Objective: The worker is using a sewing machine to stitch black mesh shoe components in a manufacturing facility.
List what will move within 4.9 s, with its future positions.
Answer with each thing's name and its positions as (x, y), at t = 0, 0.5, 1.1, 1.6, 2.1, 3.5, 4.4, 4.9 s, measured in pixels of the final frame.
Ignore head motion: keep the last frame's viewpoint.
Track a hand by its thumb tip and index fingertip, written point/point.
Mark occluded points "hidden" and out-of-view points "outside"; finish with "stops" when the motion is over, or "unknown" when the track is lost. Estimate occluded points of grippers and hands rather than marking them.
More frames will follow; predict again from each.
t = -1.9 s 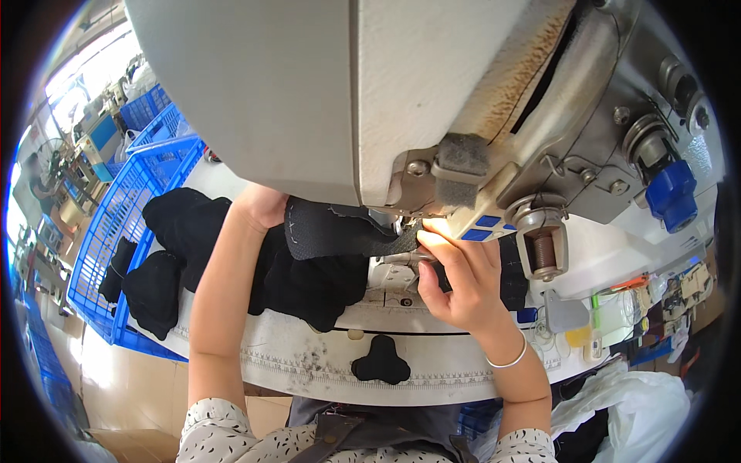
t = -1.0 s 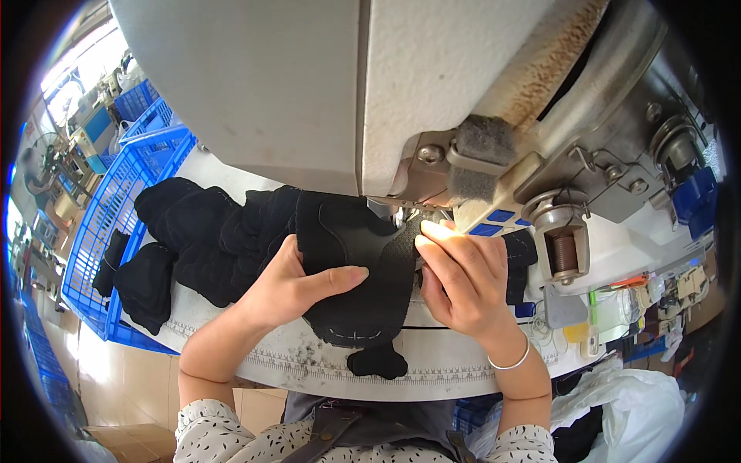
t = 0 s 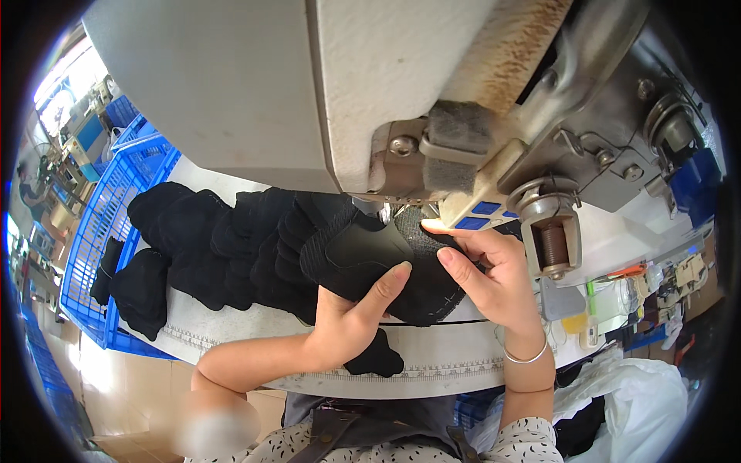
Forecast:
black mesh shoe component: (386, 260) (384, 257) (384, 251) (384, 250) (386, 247) (369, 242) stops
left hand: (405, 271)/(403, 261) (388, 252)/(391, 257) (367, 221)/(370, 245) (359, 214)/(370, 232) (357, 210)/(370, 229) (342, 214)/(354, 228) (354, 250)/(359, 255) (330, 207)/(345, 235)
right hand: (440, 258)/(432, 226) (428, 273)/(419, 234) (421, 281)/(414, 250) (423, 276)/(415, 244) (425, 267)/(416, 237) (441, 250)/(428, 229) (440, 250)/(428, 230) (475, 314)/(470, 300)

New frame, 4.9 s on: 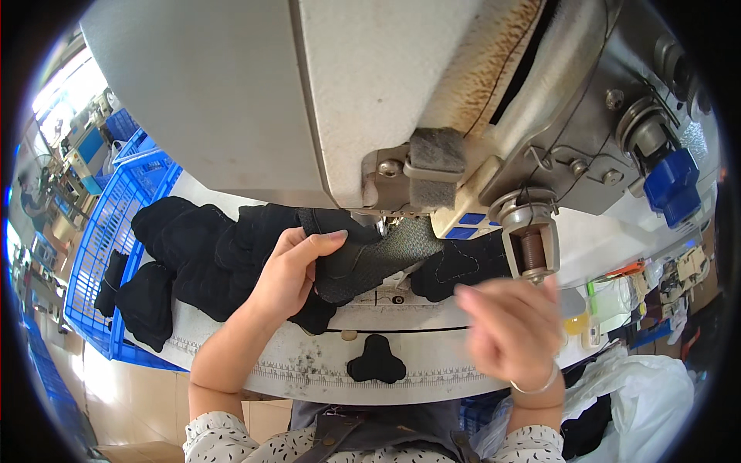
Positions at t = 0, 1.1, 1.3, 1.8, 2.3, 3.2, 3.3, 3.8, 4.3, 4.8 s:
left hand: (330, 220)/(345, 246) (356, 236)/(367, 232) (359, 237)/(369, 234) (356, 236)/(366, 232) (354, 236)/(367, 229) (355, 237)/(362, 240) (358, 255)/(364, 262) (375, 271)/(377, 269) (377, 269)/(379, 273) (381, 268)/(380, 273)
right hand: (471, 319)/(465, 305) (709, 218)/(705, 209) (710, 219)/(705, 210) (710, 224)/(706, 215) (710, 228)/(706, 221) (510, 323)/(504, 301) (470, 306)/(463, 284) (426, 271)/(416, 252) (425, 268)/(416, 249) (427, 265)/(416, 245)

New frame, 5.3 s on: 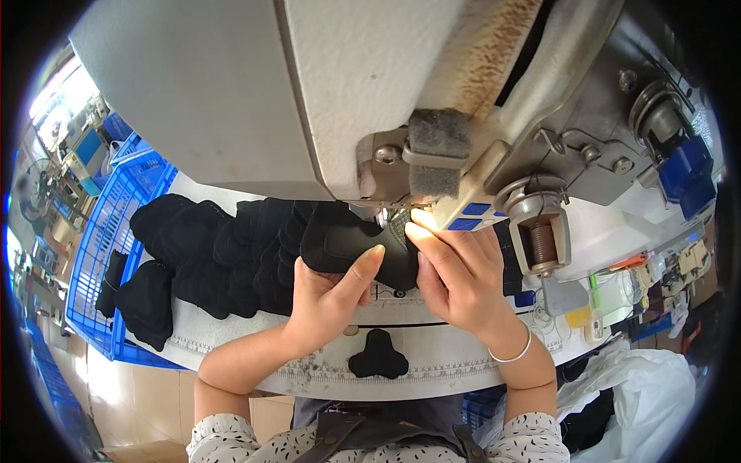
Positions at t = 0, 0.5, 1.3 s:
black mesh shoe component: (365, 243) (353, 238) (151, 284)
left hand: (379, 253)/(378, 260) (340, 215)/(339, 230) (141, 289)/(129, 287)
right hand: (431, 255)/(417, 233) (437, 250)/(423, 230) (495, 232)/(505, 217)

